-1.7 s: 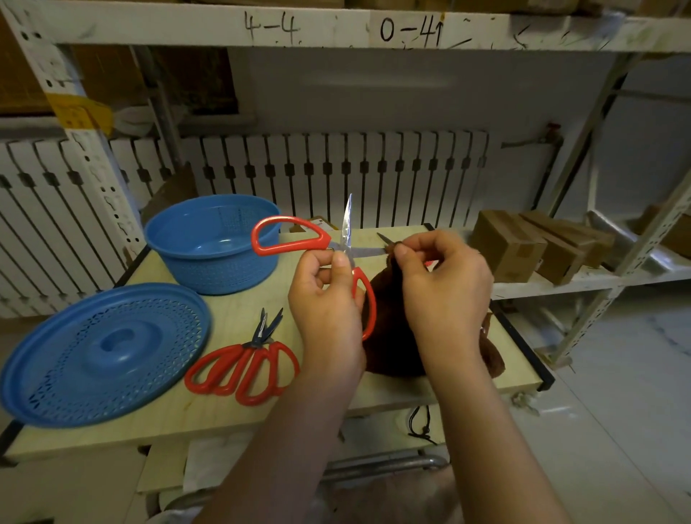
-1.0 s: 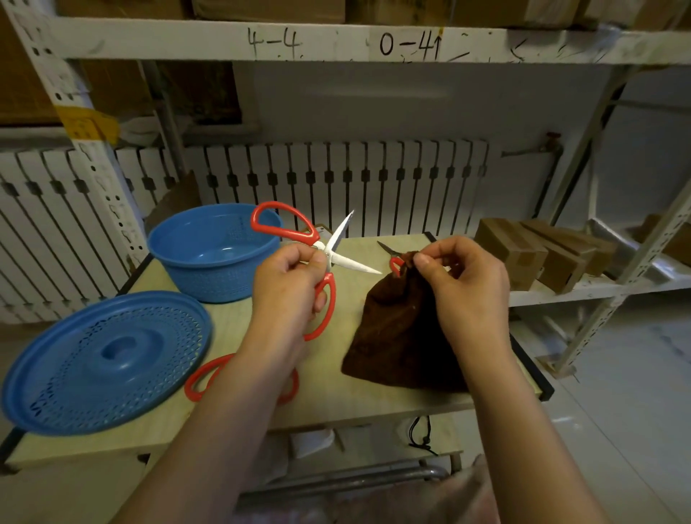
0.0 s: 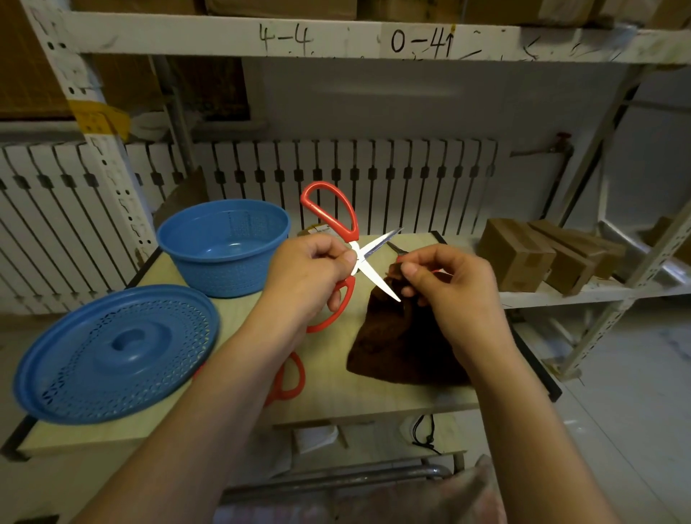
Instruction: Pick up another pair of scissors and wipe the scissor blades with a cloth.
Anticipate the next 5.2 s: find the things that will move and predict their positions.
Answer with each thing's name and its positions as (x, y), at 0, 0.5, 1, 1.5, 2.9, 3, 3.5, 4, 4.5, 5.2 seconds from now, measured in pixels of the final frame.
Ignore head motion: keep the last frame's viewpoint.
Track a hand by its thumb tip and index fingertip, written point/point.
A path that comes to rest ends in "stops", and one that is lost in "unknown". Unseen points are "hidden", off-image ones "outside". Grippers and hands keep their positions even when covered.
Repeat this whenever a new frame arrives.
red-handled scissors: (356, 256) (374, 271) (368, 271) (373, 272) (369, 261) (370, 256) (374, 256) (372, 261) (374, 267) (361, 268)
dark brown cloth: (408, 337) (402, 331) (401, 338) (399, 336) (407, 326) (410, 322) (412, 326) (406, 326) stops
left hand: (351, 253)/(358, 262) (371, 263)/(377, 274) (363, 265)/(370, 278) (370, 266)/(377, 281) (366, 256)/(372, 268) (366, 249)/(374, 260) (369, 249)/(377, 259) (367, 255)/(375, 263) (372, 261)/(376, 276) (359, 264)/(367, 273)
right hand: (405, 263)/(397, 260) (395, 265)/(398, 262) (409, 266)/(411, 266) (381, 268)/(390, 269) (414, 275)/(416, 247) (419, 267)/(419, 232) (428, 260)/(418, 246) (411, 262)/(397, 251) (382, 265)/(412, 252) (405, 260)/(407, 254)

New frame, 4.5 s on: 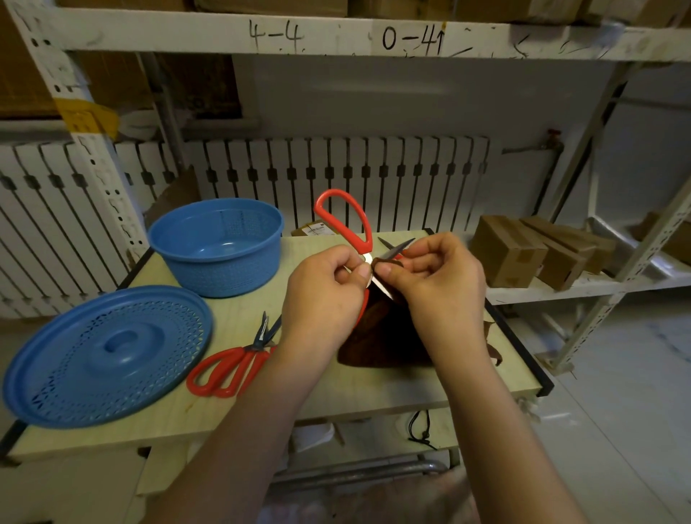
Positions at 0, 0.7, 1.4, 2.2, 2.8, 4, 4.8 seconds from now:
red-handled scissors: (368, 265) (355, 266) (361, 269) (363, 270) (361, 266) (351, 267) (357, 270)
left hand: (365, 259)/(370, 274) (353, 262)/(361, 271) (359, 264)/(368, 278) (361, 263)/(366, 277) (357, 258)/(362, 273) (347, 264)/(356, 270) (353, 260)/(359, 273)
right hand: (375, 263)/(405, 249) (398, 257)/(400, 251) (373, 262)/(392, 255) (393, 245)/(417, 238) (382, 245)/(391, 243) (412, 244)/(419, 230) (386, 252)/(376, 245)

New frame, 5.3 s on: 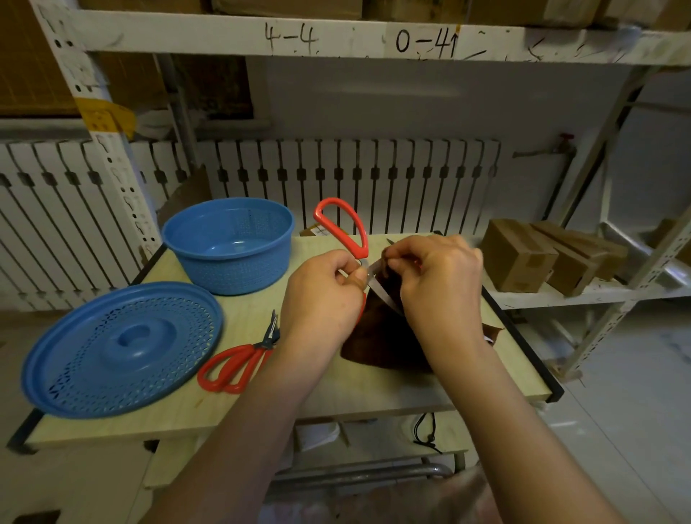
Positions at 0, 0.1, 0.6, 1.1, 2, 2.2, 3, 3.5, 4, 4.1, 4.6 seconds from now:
red-handled scissors: (366, 271) (362, 269) (364, 272) (365, 273) (358, 269) (364, 266) (342, 252) (328, 251) (342, 259) (343, 258) (348, 233)
dark brown cloth: (395, 327) (387, 331) (392, 327) (398, 325) (408, 319) (398, 334) (398, 337) (396, 334) (393, 329) (393, 328) (397, 336)
left hand: (360, 262)/(368, 274) (359, 260)/(366, 273) (360, 262)/(366, 274) (361, 263)/(369, 275) (355, 262)/(364, 273) (359, 259)/(369, 268) (335, 245)/(344, 254) (325, 246)/(338, 255) (341, 268)/(350, 277) (339, 260)/(351, 273) (306, 219)/(329, 228)
right hand: (394, 256)/(383, 254) (381, 265)/(373, 263) (389, 256)/(378, 255) (404, 243)/(393, 241) (420, 240)/(412, 230) (381, 269)/(369, 263) (404, 285)/(393, 278) (398, 261)/(392, 232) (365, 250)/(341, 234) (362, 250)/(346, 245) (375, 256)/(371, 265)

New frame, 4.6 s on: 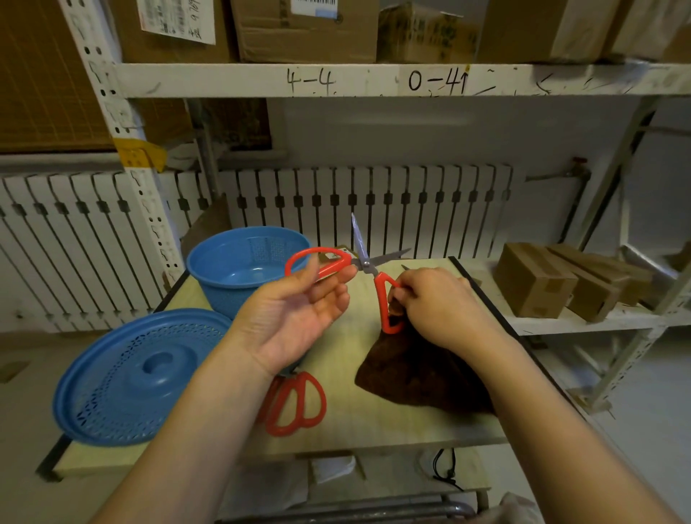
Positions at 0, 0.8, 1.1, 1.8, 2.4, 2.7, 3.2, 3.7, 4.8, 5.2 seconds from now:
red-handled scissors: (366, 266) (345, 260) (344, 262) (357, 251) (375, 278) (381, 279) (383, 281) (383, 282) (374, 277) (368, 272)
dark brown cloth: (416, 367) (412, 364) (426, 347) (418, 325) (414, 348) (413, 346) (412, 351) (405, 351) (395, 352) (390, 346)
left hand: (328, 255)/(348, 262) (355, 275)/(363, 269) (353, 277)/(362, 281) (351, 257)/(358, 230) (372, 285)/(368, 259) (377, 287)/(380, 261) (383, 294)/(384, 267) (383, 294)/(387, 269) (375, 287)/(383, 264) (369, 282)/(378, 264)
right hand: (392, 287)/(388, 295) (380, 285)/(374, 291) (438, 254)/(428, 256) (427, 253)/(423, 243) (406, 277)/(406, 271) (398, 277)/(401, 275) (386, 290)/(398, 286) (390, 285)/(405, 271) (380, 288)/(391, 269) (378, 288)/(382, 267)

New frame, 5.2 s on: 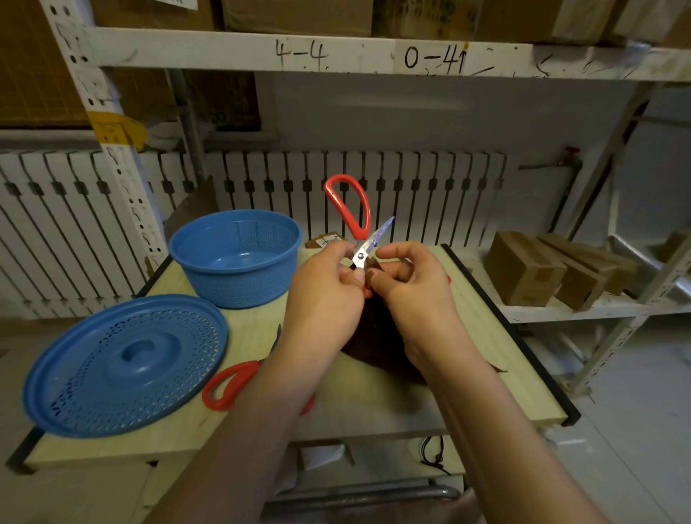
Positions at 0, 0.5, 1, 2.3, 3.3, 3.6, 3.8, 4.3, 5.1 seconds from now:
red-handled scissors: (361, 257) (362, 255) (363, 247) (363, 239) (376, 250) (373, 249) (375, 251) (338, 227) (364, 225)
dark brown cloth: (382, 334) (385, 336) (389, 338) (389, 330) (401, 346) (401, 344) (403, 346) (401, 341) (416, 314)
left hand: (361, 267)/(371, 248) (365, 265)/(373, 240) (366, 260)/(374, 231) (364, 248)/(371, 222) (377, 257)/(384, 237) (374, 255)/(382, 235) (377, 259)/(379, 238) (342, 234)/(346, 216) (365, 235)/(371, 214)
right hand: (371, 273)/(376, 252) (370, 263)/(376, 249) (369, 257)/(371, 244) (370, 255)/(378, 231) (383, 266)/(387, 256) (378, 266)/(385, 257) (380, 270)/(386, 259) (402, 278)/(409, 260) (419, 236)/(415, 232)

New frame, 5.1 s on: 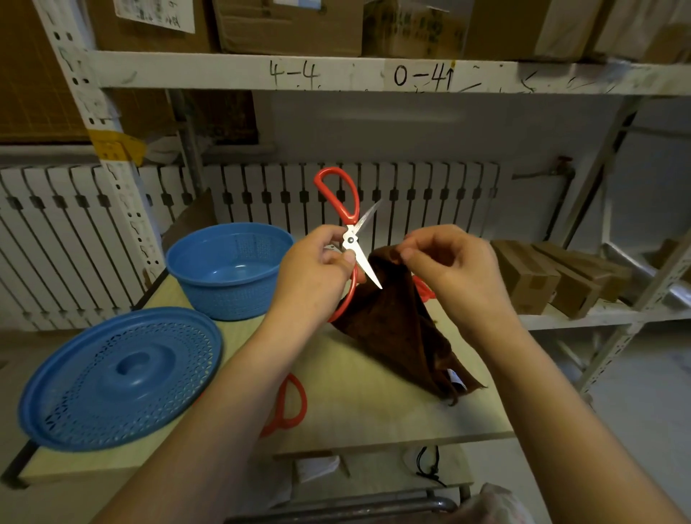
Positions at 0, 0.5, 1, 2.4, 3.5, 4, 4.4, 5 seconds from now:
red-handled scissors: (351, 240) (372, 249) (376, 257) (378, 268) (362, 262) (366, 269) (346, 256) (356, 269)
dark brown cloth: (402, 326) (401, 337) (392, 348) (395, 347) (394, 345) (388, 353) (389, 355) (379, 358)
left hand: (352, 250)/(359, 229) (370, 259)/(382, 240) (376, 264)/(389, 247) (374, 273)/(385, 255) (362, 266)/(369, 251) (365, 275)/(370, 257) (349, 260)/(352, 245) (358, 271)/(362, 255)
right hand: (404, 250)/(398, 246) (403, 266)/(416, 230) (391, 279)/(391, 264) (378, 286)/(378, 276) (390, 283)/(390, 275) (378, 299)/(382, 289) (394, 309)/(399, 297) (379, 300)/(367, 294)

